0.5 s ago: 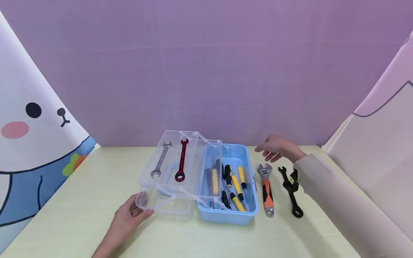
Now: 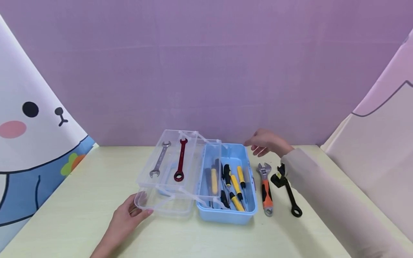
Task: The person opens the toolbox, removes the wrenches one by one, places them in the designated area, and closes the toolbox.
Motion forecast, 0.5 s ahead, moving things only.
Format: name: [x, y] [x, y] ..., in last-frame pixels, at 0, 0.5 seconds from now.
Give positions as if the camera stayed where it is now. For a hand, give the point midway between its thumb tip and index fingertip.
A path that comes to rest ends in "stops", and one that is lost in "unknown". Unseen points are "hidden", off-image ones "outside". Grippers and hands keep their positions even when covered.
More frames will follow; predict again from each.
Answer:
right hand: [245, 145] [229, 142]

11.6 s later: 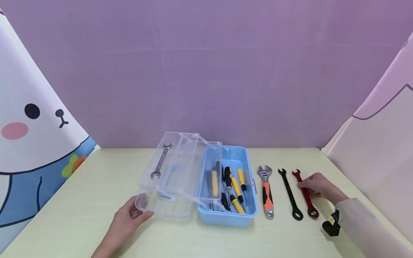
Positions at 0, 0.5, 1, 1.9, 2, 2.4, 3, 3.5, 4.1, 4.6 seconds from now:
right hand: [299, 188] [302, 188] [304, 189] [305, 189] [305, 187] [303, 178] [280, 169] [259, 157] [241, 148] unknown

